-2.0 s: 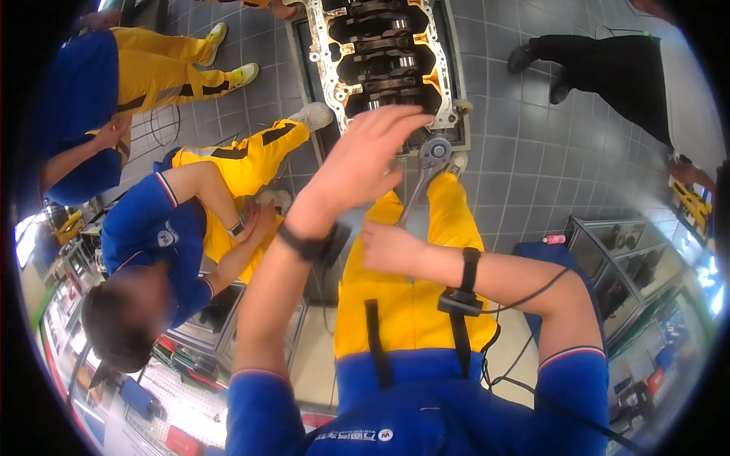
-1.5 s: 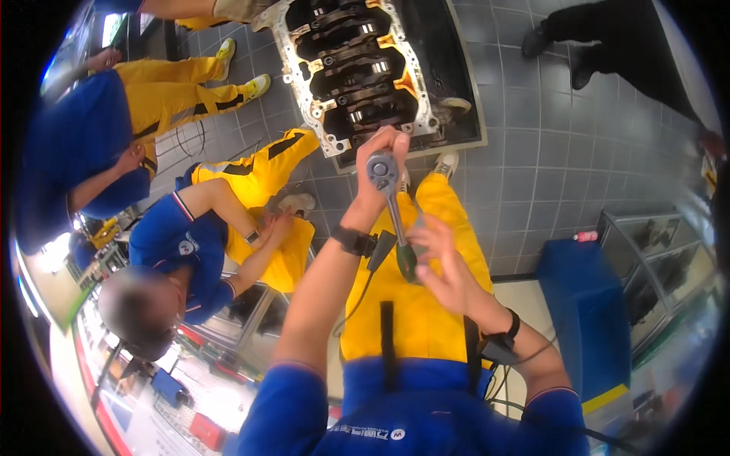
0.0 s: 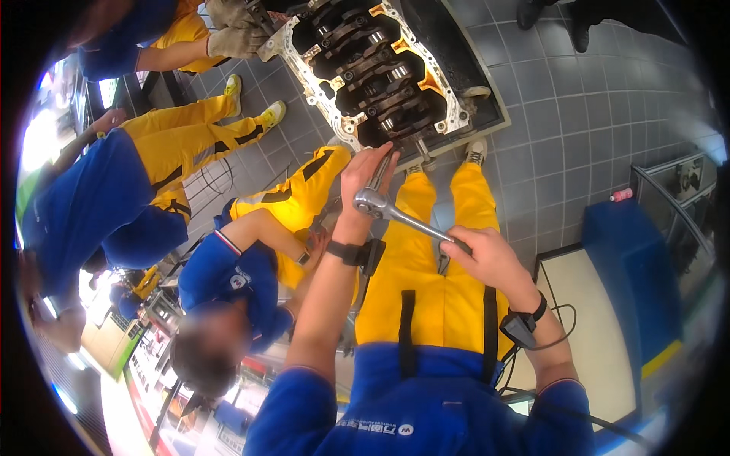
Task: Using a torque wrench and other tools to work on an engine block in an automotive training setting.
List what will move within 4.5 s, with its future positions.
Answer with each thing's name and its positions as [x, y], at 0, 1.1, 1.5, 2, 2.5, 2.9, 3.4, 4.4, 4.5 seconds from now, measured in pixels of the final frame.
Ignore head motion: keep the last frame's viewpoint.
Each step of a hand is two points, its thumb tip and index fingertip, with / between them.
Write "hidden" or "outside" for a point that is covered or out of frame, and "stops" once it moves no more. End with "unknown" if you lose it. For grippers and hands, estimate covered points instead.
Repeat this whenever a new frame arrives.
chrome ratchet wrench with green handle: [420, 226] [383, 184] [295, 78] [285, 65] [291, 56] [295, 54] [302, 46] [282, 53] [283, 53]
left hand: [394, 155]/[389, 145] [362, 116]/[356, 107] [295, 29]/[290, 24] [302, 18]/[299, 13] [305, 18]/[303, 10] outside/[303, 6] outside/[312, 2] outside/[311, 5] outside/[314, 2]
right hand: [446, 247]/[452, 244] [408, 210]/[412, 209] [321, 107]/[331, 108] [291, 93]/[301, 101] [287, 85]/[292, 104] [285, 87]/[294, 111] [289, 71]/[302, 112] [274, 74]/[273, 116] [274, 69]/[269, 112]

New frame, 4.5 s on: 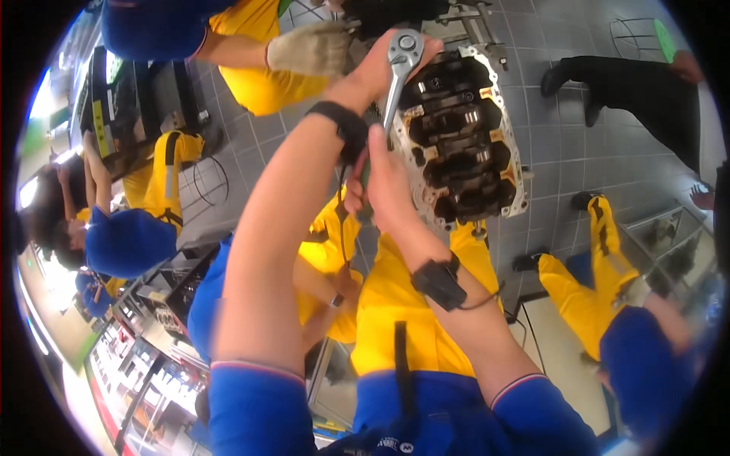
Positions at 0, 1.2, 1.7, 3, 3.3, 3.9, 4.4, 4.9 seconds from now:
chrome ratchet wrench with green handle: [391, 112] [412, 120] [397, 126] [400, 135] [398, 127] [411, 138] [430, 138] [444, 131]
left hand: [444, 49]/[427, 60] [415, 169]/[399, 166] [410, 165]/[388, 172] [416, 170]/[397, 182] [401, 164]/[384, 177] [412, 180]/[396, 187] [435, 177]/[424, 187] [488, 161]/[488, 187]
right hand: [381, 128]/[362, 172] [398, 129]/[406, 165] [360, 29]/[383, 51] [364, 50]/[382, 70] [361, 40]/[380, 58] [359, 64]/[372, 73] [367, 60]/[384, 74] [375, 74]/[392, 81]

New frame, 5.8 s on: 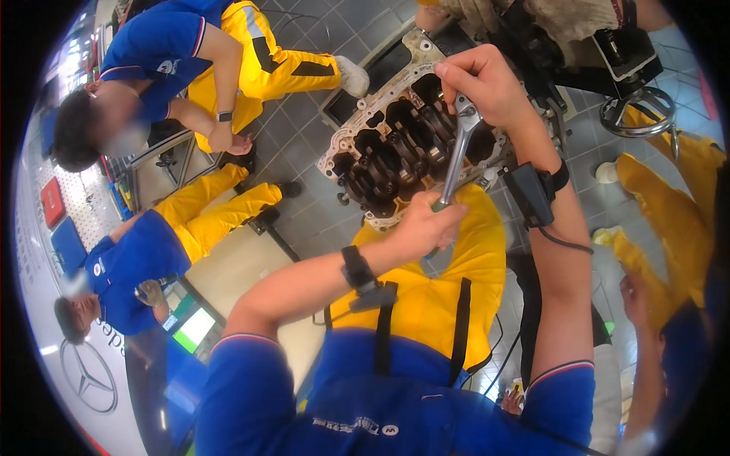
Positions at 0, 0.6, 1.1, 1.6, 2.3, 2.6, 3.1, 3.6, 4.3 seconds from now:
chrome ratchet wrench with green handle: [454, 169] hidden hidden [543, 139] [554, 152] [559, 157] [567, 203] [550, 207] [511, 205]
left hand: [466, 208]/[450, 219] [593, 164]/[596, 188] [602, 149]/[604, 139] [591, 194]/[589, 158] [598, 190]/[601, 155] [579, 203]/[587, 183] [553, 256]/[555, 246] [525, 247]/[531, 244] [483, 228]/[490, 230]
right hand: [435, 71]/[447, 97] [432, 67]/[450, 73] [497, 99]/[500, 83] [489, 88]/[497, 76] [484, 72]/[488, 64] [487, 79]/[492, 79] [525, 127]/[541, 130] [519, 124]/[537, 134] [513, 126]/[531, 137]

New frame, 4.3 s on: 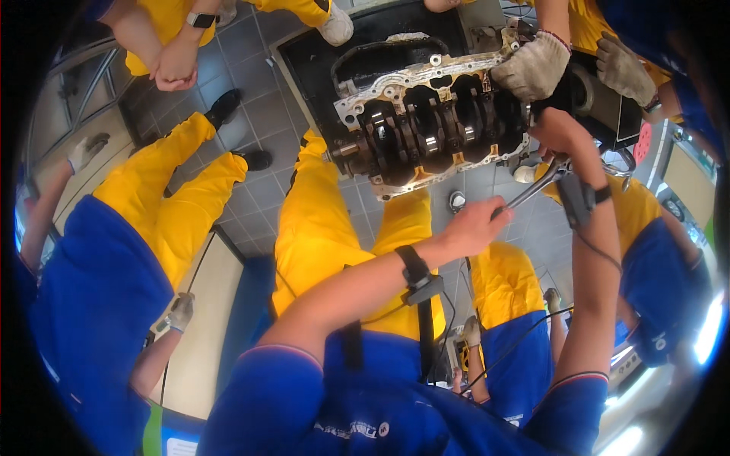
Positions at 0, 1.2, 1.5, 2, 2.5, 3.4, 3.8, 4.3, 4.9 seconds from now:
chrome ratchet wrench with green handle: [525, 195] [510, 87] [509, 92] [516, 89] [508, 87] [503, 106] [492, 142] [492, 187] [544, 188]
left hand: [510, 211]/[503, 213] [492, 79]/[476, 55] [483, 72]/[475, 53] [513, 76]/[503, 50] [494, 81]/[484, 60] [477, 105]/[470, 93] [475, 144]/[457, 139] [488, 214]/[472, 212] [561, 221]/[555, 227]
right hand: [536, 134]/[543, 146] [556, 108]/[549, 106] [560, 104]/[561, 111] [510, 94]/[520, 99] [506, 93]/[514, 96] [500, 112]/[512, 114] [493, 142]/[507, 143] [499, 183]/[506, 179] [572, 177]/[587, 142]

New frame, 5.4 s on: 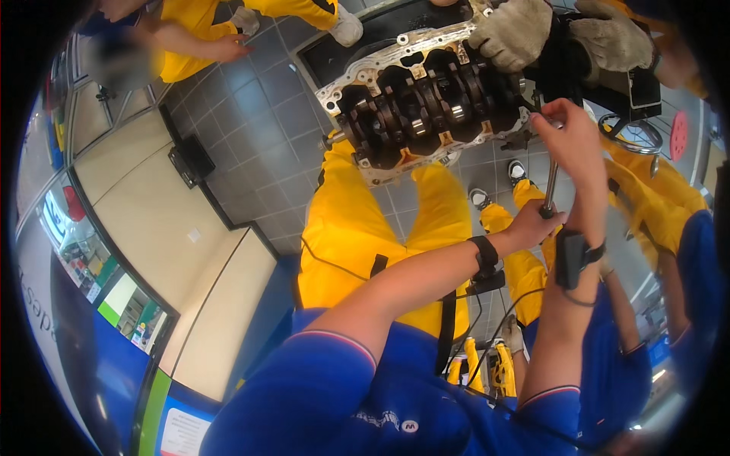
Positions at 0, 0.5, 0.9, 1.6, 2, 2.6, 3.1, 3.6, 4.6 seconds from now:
chrome ratchet wrench with green handle: [551, 182] [557, 200] [566, 196] [449, 217] [391, 216] [336, 209] [315, 127] [264, 150] [268, 153]
left hand: [562, 213]/[557, 216] [565, 219]/[558, 223] [564, 228]/[550, 226] [451, 240]/[445, 240] [392, 244]/[386, 251] [315, 239]/[304, 250] [254, 126]/[246, 108] [250, 162]/[239, 154] [244, 153]/[239, 151]
right hand: [538, 116]/[550, 108] [530, 95]/[532, 98] [539, 97]/[549, 100] [420, 108]/[424, 123] [365, 122]/[380, 137] [357, 124]/[363, 141] [368, 109]/[373, 125] [310, 129]/[318, 146] [281, 117]/[274, 152]

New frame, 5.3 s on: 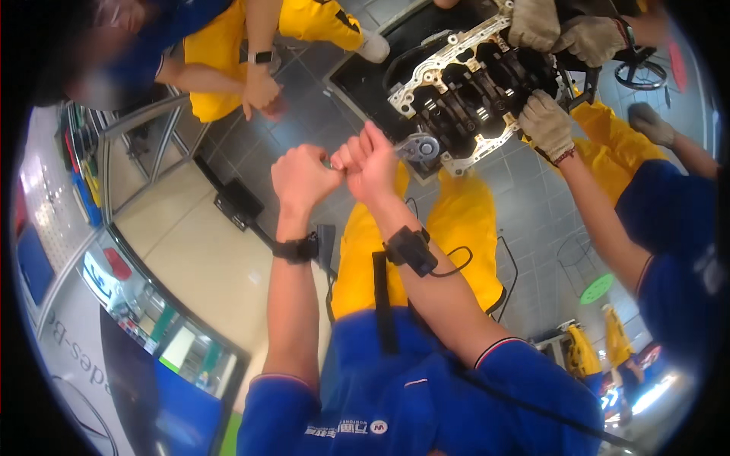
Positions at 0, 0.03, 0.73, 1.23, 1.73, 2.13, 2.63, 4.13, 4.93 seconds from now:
chrome ratchet wrench with green handle: [365, 160] [364, 158] [363, 159] [362, 160] [363, 161] [372, 169] [386, 188] [468, 194] [473, 205]
left hand: [333, 166]/[322, 170] [335, 166]/[324, 169] [333, 166]/[321, 165] [323, 165]/[311, 172] [324, 169]/[313, 172] [336, 176]/[324, 186] [354, 201]/[347, 210] [510, 226]/[512, 211] [502, 240]/[502, 231]
right hand: [366, 125]/[368, 154] [369, 125]/[370, 155] [376, 119]/[380, 151] [369, 119]/[374, 151] [367, 123]/[374, 154] [371, 128]/[382, 158] [372, 150]/[394, 176] [422, 123]/[422, 131] [441, 112]/[435, 128]

